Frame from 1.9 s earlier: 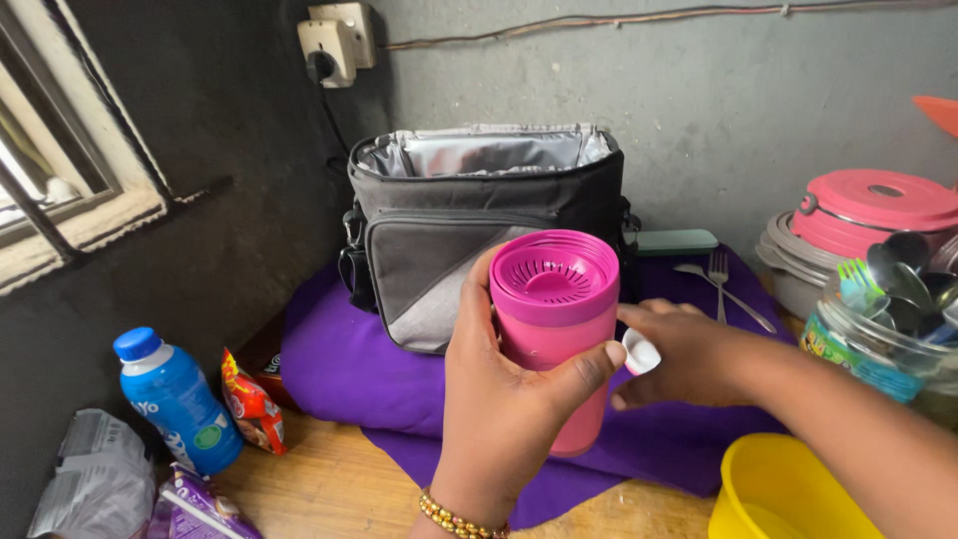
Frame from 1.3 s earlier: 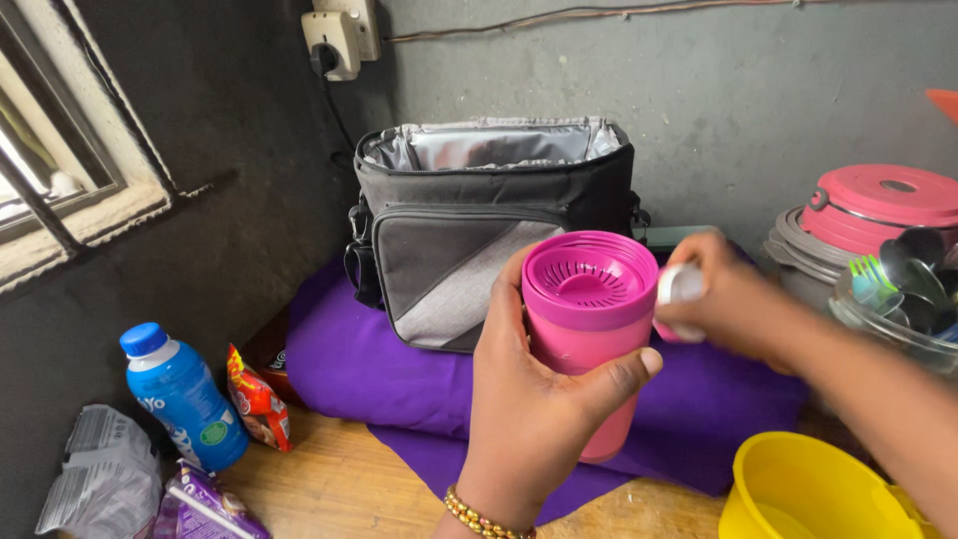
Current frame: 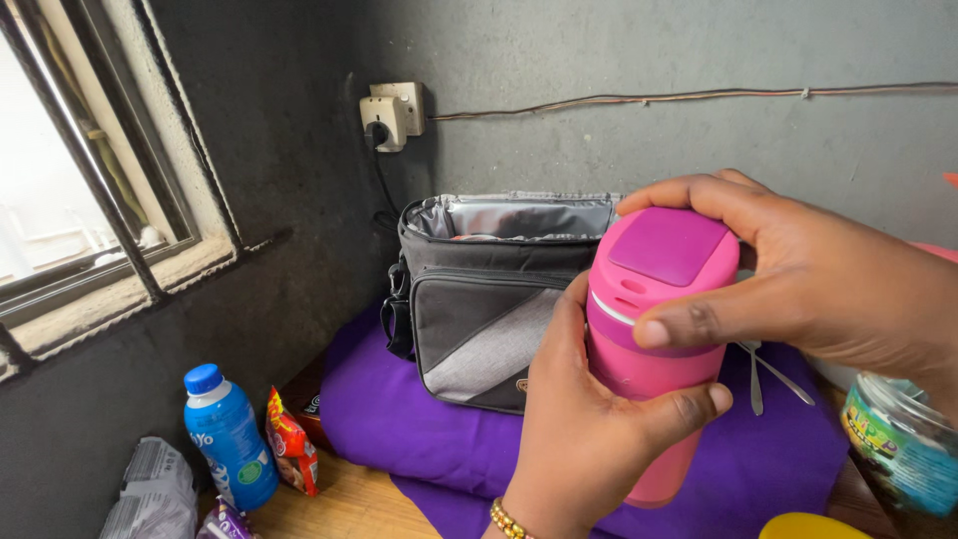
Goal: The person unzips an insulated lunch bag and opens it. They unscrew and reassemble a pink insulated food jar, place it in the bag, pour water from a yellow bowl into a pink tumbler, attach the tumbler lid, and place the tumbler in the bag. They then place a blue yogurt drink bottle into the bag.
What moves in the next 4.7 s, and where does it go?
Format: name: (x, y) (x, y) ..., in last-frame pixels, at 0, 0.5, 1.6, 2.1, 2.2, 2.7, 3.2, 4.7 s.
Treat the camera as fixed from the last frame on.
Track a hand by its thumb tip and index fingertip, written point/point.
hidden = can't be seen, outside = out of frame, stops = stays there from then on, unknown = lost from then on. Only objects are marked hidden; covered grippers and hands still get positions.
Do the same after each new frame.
pink tumbler body: (656, 385) (635, 401) (516, 426) (470, 462) (471, 463) (519, 447) (599, 453) (677, 459)
pink and purple tumbler lid: (663, 266) (635, 267) (546, 278) (510, 296) (513, 295) (569, 282) (634, 291) (670, 290)
left hand: (725, 396)/(632, 273) (699, 400)/(622, 271) (550, 439)/(551, 297) (483, 487)/(536, 323) (488, 480)/(531, 319) (563, 462)/(560, 288) (663, 473)/(615, 293) (761, 459)/(664, 300)
right hand: (662, 326)/(637, 219) (643, 324)/(620, 216) (562, 324)/(530, 216) (529, 333)/(494, 223) (518, 327)/(498, 228) (531, 334)/(534, 247) (641, 344)/(600, 249) (663, 326)/(631, 233)

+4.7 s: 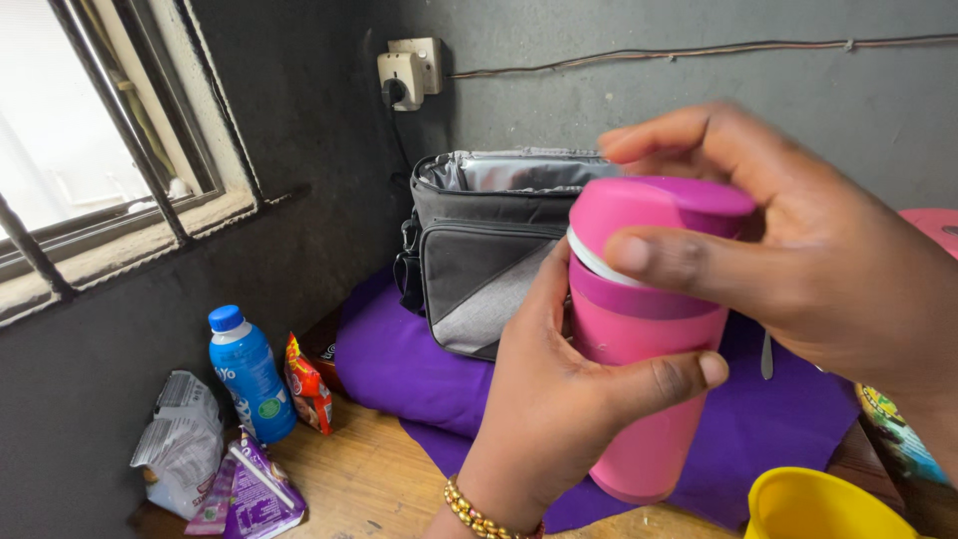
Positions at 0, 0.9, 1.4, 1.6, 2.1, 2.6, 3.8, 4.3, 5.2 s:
pink tumbler body: (644, 374) (449, 318) (402, 307) (386, 304) (398, 297) (418, 284) (448, 273) (457, 284) (460, 277)
pink and purple tumbler lid: (656, 222) (503, 200) (478, 197) (458, 192) (447, 190) (470, 184) (482, 189) (469, 201) (475, 199)
left hand: (717, 366)/(649, 231) (469, 315)/(489, 198) (413, 308)/(445, 201) (391, 298)/(431, 197) (410, 280)/(439, 195) (433, 262)/(456, 189) (464, 269)/(466, 198) (471, 277)/(436, 186) (481, 265)/(456, 182)
right hand: (642, 252)/(623, 168) (463, 238)/(475, 153) (439, 234)/(478, 143) (465, 188)/(485, 71) (445, 212)/(453, 115) (456, 198)/(485, 129) (433, 203)/(504, 141) (429, 222)/(481, 168) (437, 220)/(486, 175)

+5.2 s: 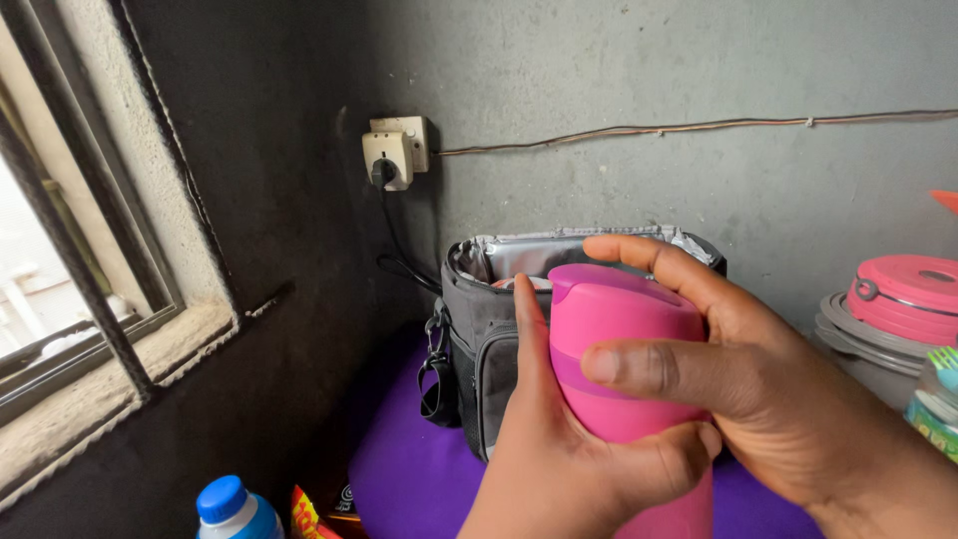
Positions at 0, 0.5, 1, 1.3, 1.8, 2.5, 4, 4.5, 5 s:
pink tumbler body: (636, 422) (616, 330) (616, 102) (578, 190) (602, 281) hidden hidden hidden hidden
pink and purple tumbler lid: (624, 308) (615, 222) outside (575, 82) (585, 229) (609, 272) stops
blue yogurt drink bottle: (238, 518) (238, 518) (238, 518) (238, 518) (238, 518) (238, 518) (238, 518) (238, 518) outside
left hand: (712, 422)/(571, 281) (701, 339)/(498, 174) (538, 271)/(513, 225) (553, 330)/(546, 293) (550, 334)/(515, 320) (558, 337)/(532, 280) outside/(164, 497) outside/(183, 514) outside/(196, 502)
right hand: (623, 357)/(600, 268) (602, 274)/(637, 181) outside (557, 133)/(602, 62) (567, 257)/(585, 222) (590, 233)/(594, 247) (294, 515)/(327, 403) (223, 538)/(260, 444) outside/(233, 499)

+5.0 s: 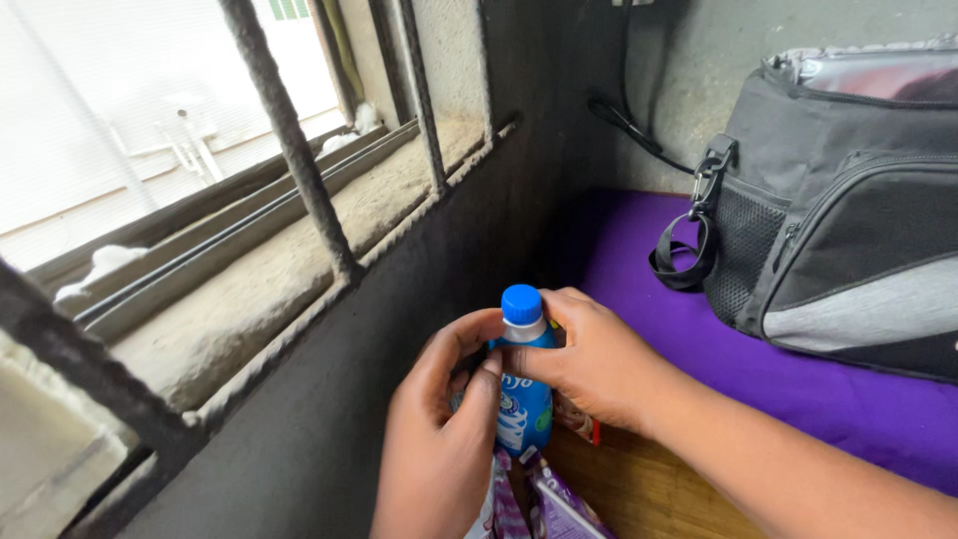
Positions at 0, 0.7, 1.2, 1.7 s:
blue yogurt drink bottle: (522, 382) outside outside outside
left hand: (500, 360)/(504, 317) (827, 65)/outside outside outside
right hand: (503, 357)/(508, 326) outside outside outside

